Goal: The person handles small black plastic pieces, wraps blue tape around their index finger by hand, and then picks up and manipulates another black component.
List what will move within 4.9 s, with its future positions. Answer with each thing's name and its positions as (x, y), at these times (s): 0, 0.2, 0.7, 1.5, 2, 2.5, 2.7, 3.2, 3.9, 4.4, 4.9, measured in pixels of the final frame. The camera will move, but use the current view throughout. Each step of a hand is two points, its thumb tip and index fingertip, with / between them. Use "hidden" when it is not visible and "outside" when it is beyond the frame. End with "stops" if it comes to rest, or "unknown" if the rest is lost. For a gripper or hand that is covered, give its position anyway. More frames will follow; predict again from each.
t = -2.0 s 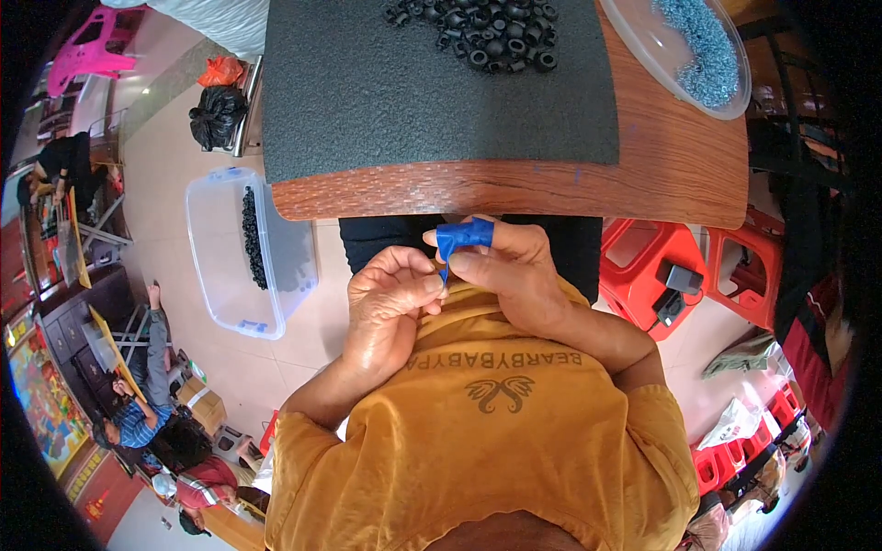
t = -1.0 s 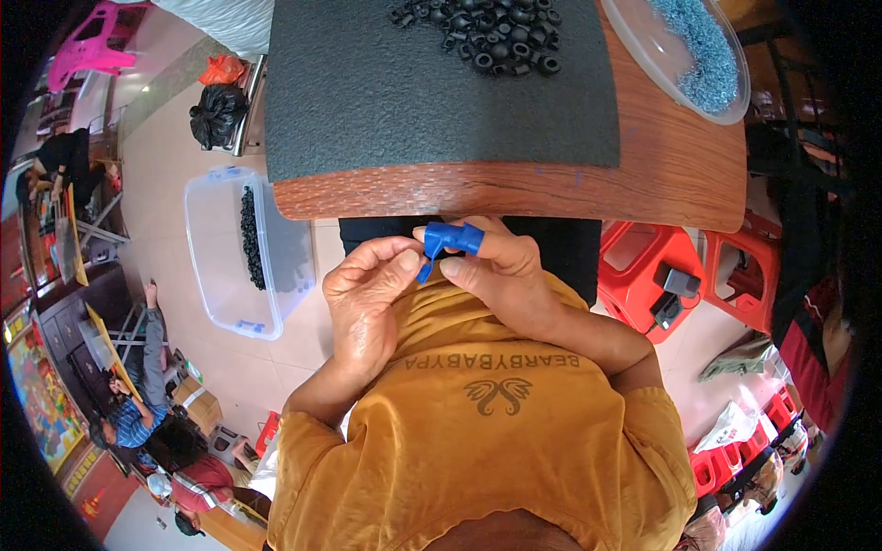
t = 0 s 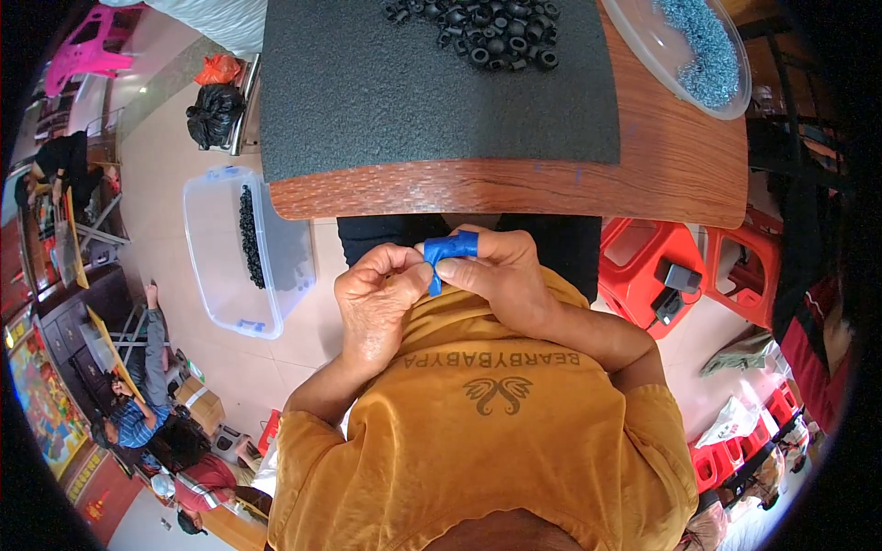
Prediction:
right hand: (440, 270)/(428, 256) (441, 271)/(429, 259) (438, 272)/(428, 255) (444, 257)/(439, 243) (440, 263)/(434, 252) (444, 256)/(440, 250) (446, 251)/(445, 248) (444, 262)/(441, 251) (449, 268)/(435, 251) (447, 272)/(442, 257) (442, 276)/(441, 260)

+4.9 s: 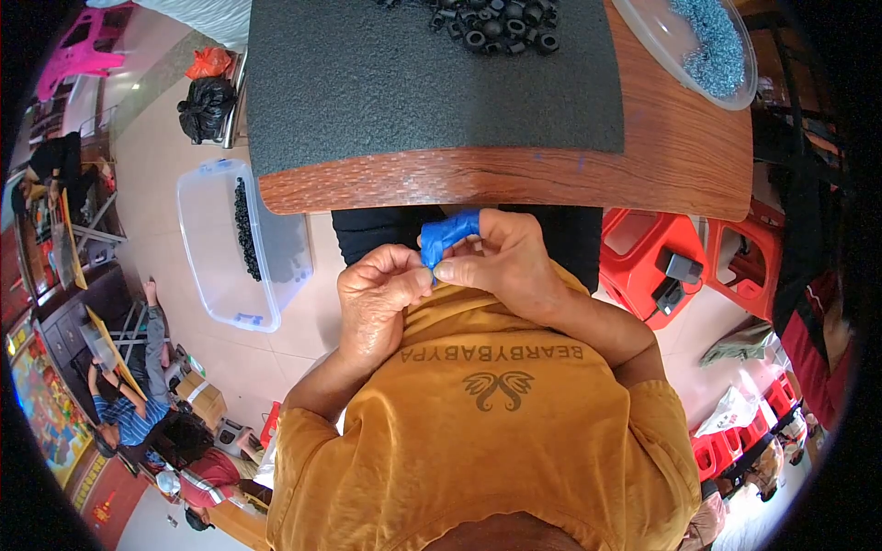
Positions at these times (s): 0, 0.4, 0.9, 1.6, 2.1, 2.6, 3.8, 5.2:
blue tape: (445, 231) (441, 246) (443, 228) (442, 229) (445, 234) (445, 226) (440, 236) (441, 282)
left hand: (425, 272)/(422, 267) (415, 281)/(414, 279) (424, 272)/(423, 265) (426, 276)/(423, 272) (421, 285)/(423, 274) (427, 265)/(425, 245) (419, 295)/(420, 282) (410, 276)/(384, 256)
right hand: (438, 269)/(437, 252) (439, 279)/(434, 262) (439, 261)/(438, 244) (440, 272)/(436, 249) (442, 272)/(451, 260) (442, 267)/(440, 245) (437, 267)/(412, 232) (457, 315)/(411, 308)

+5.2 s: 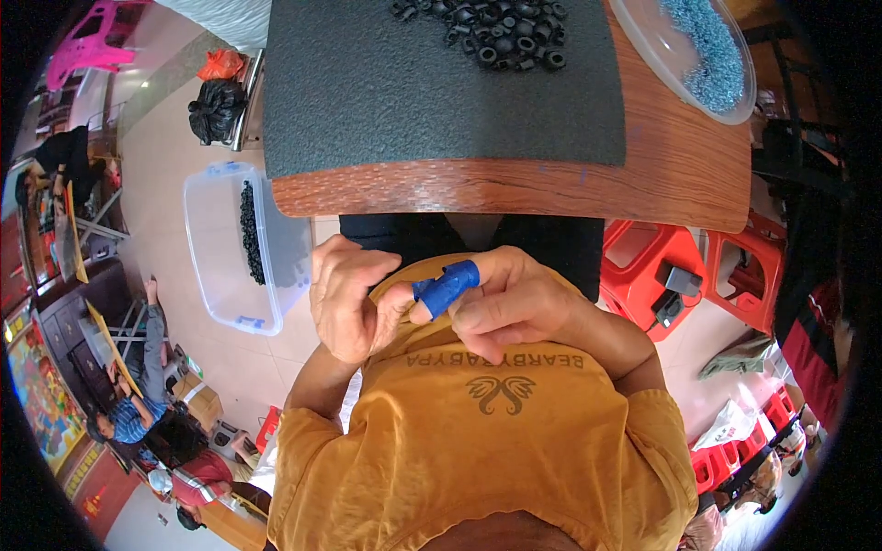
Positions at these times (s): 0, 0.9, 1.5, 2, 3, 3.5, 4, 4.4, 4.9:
blue tape: (446, 287) (448, 276) (455, 246) (463, 273) (593, 191) (613, 161) (631, 141) (697, 26) (684, 18)
left hand: (417, 280)/(392, 260) (448, 290)/(431, 250) (431, 262)/(435, 223) (467, 285)/(456, 255) (375, 25)/(376, 10) outside (530, 14)/outside (493, 47)/(501, 25) (470, 154)/(471, 128)
right hand: (461, 318)/(418, 311) (448, 314)/(422, 305) (446, 287)/(424, 277) (452, 306)/(448, 296) (582, 201)/(564, 194) (600, 167)/(585, 153) (621, 148)/(610, 132) (688, 46)/(695, 41) (679, 38)/(687, 40)

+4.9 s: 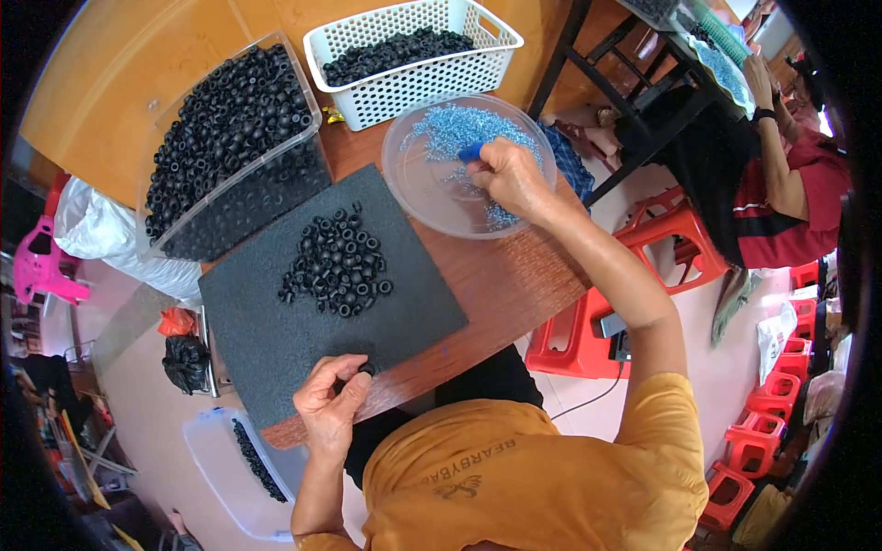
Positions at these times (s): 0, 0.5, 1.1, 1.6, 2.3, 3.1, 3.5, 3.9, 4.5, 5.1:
blue tape: (471, 152) (411, 171) (407, 178) (435, 162) (390, 323) (386, 330) (383, 336) (388, 337) (384, 334) (381, 344)
left hand: (368, 377)/(360, 361) (375, 367)/(364, 353) (373, 364)/(363, 350) (357, 361)/(351, 343) (359, 365)/(350, 344) (363, 376)/(349, 359) (369, 387)/(362, 370) (372, 385)/(365, 371) (375, 377)/(360, 359) (373, 380)/(360, 362)
right hand: (476, 174)/(482, 169) (417, 190)/(424, 184) (418, 190)/(420, 186) (435, 187)/(432, 178) (382, 359)/(369, 332) (381, 369)/(368, 339) (383, 371)/(372, 347) (383, 373)/(376, 349) (373, 356)/(374, 350) (373, 362)/(376, 357)

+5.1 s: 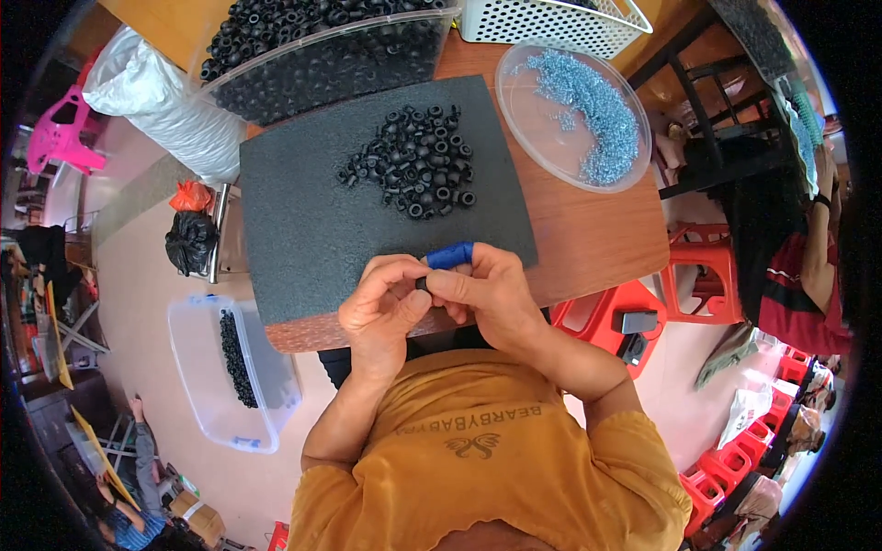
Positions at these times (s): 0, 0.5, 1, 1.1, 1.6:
blue tape: (449, 256) (443, 202) (468, 174) (460, 183) (435, 202)
small black plastic cap: (422, 284) (408, 279) (403, 287) stops
left hand: (428, 294)/(420, 270) (405, 285)/(405, 265) (402, 293)/(405, 271) stops
right hand: (437, 274)/(434, 270) (456, 221)/(445, 200) (466, 205)/(452, 175) (462, 207)/(448, 179) (436, 227)/(431, 200)

